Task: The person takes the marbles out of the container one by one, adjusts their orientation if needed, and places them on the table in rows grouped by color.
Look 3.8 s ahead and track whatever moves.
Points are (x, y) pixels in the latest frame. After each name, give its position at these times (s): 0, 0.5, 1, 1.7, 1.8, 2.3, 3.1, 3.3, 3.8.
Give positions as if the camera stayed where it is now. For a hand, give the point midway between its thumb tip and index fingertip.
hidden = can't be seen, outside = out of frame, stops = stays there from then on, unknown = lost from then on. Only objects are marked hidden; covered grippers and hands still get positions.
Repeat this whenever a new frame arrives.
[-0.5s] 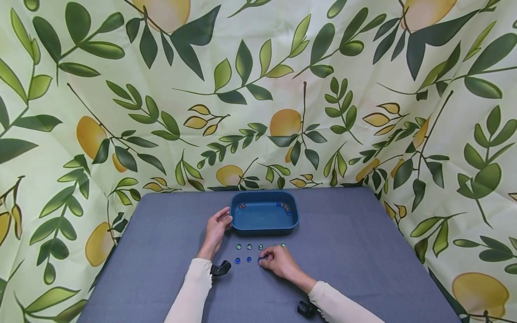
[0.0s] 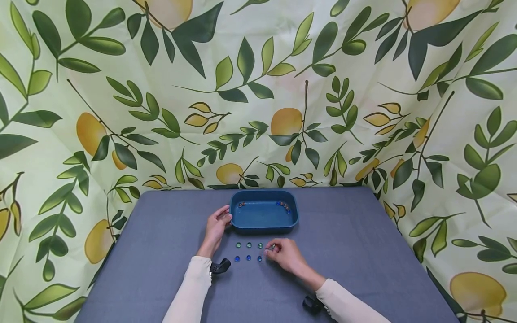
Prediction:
dark blue glass marble: (288, 212) (288, 212) (288, 212) (288, 212) (288, 212) (288, 212) (271, 206) (268, 205) (261, 203)
right hand: (267, 254) (270, 245) (270, 244) (279, 214) (278, 208) (271, 194) (259, 200) (258, 201) (258, 204)

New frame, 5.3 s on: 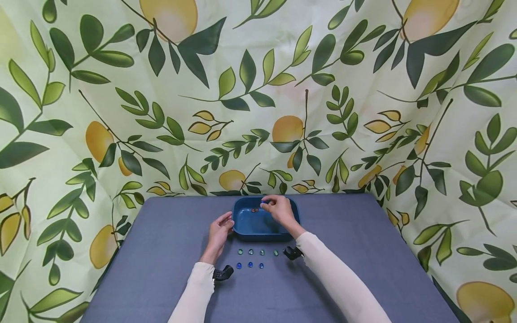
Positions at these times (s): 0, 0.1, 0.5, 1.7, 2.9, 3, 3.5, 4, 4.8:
dark blue glass marble: (263, 203) (263, 203) (264, 209) (274, 246) (275, 262) stops
right hand: (263, 204) (263, 205) (265, 212) (275, 251) (276, 267) (276, 267) (278, 259) (278, 250) (280, 210)

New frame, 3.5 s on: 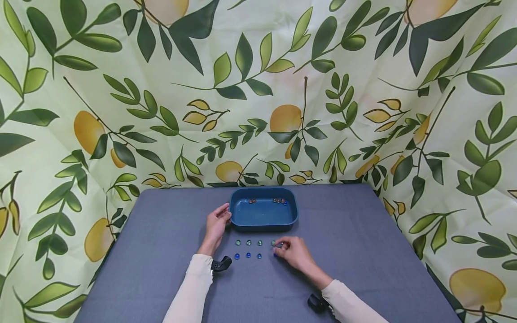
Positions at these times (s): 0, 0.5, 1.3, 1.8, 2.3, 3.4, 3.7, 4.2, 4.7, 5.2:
blue glass marble: hidden hidden hidden hidden hidden hidden (249, 201) (251, 201) (254, 200) (260, 198)
right hand: (276, 251) (276, 242) (278, 202) (272, 195) (270, 198) (254, 201) (250, 201) (252, 203) (256, 201) (262, 199)

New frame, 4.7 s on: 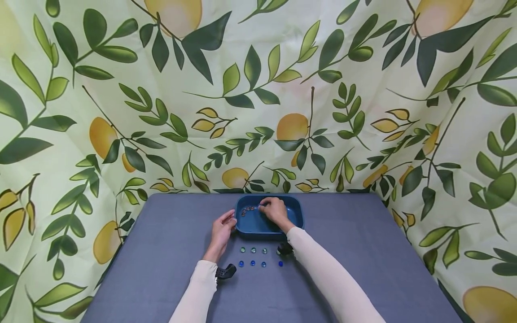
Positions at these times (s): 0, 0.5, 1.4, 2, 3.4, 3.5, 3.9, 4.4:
blue glass marble: (260, 206) (266, 205) (286, 225) (288, 251) (288, 260) stops
right hand: (261, 207) (268, 206) (287, 230) (291, 255) (293, 258) (295, 252) (297, 227) (277, 207)

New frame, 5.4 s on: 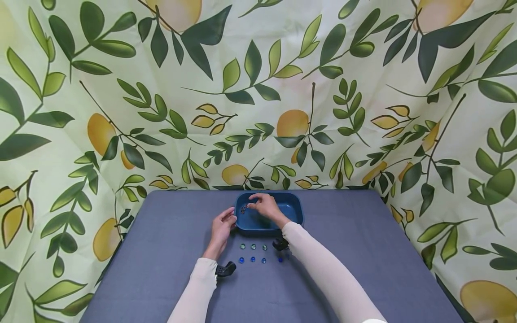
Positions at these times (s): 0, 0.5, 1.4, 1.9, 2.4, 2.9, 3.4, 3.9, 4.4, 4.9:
amber glass marble: (243, 210) (243, 210) (244, 211) (243, 213) (244, 207) (247, 204) (254, 213) (253, 235) (246, 256) (243, 267)
right hand: (250, 203) (246, 209) (245, 212) (243, 214) (245, 209) (248, 207) (255, 216) (254, 237) (248, 261) (243, 272)

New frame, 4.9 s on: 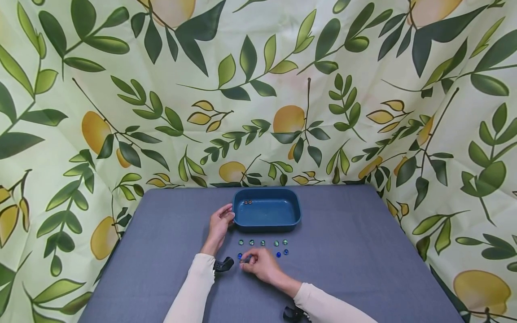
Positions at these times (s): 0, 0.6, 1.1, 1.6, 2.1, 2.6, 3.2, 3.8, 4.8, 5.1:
right hand: (241, 267) (239, 273) (241, 271) (257, 236) (260, 206) (255, 198) (252, 200) (252, 203) stops

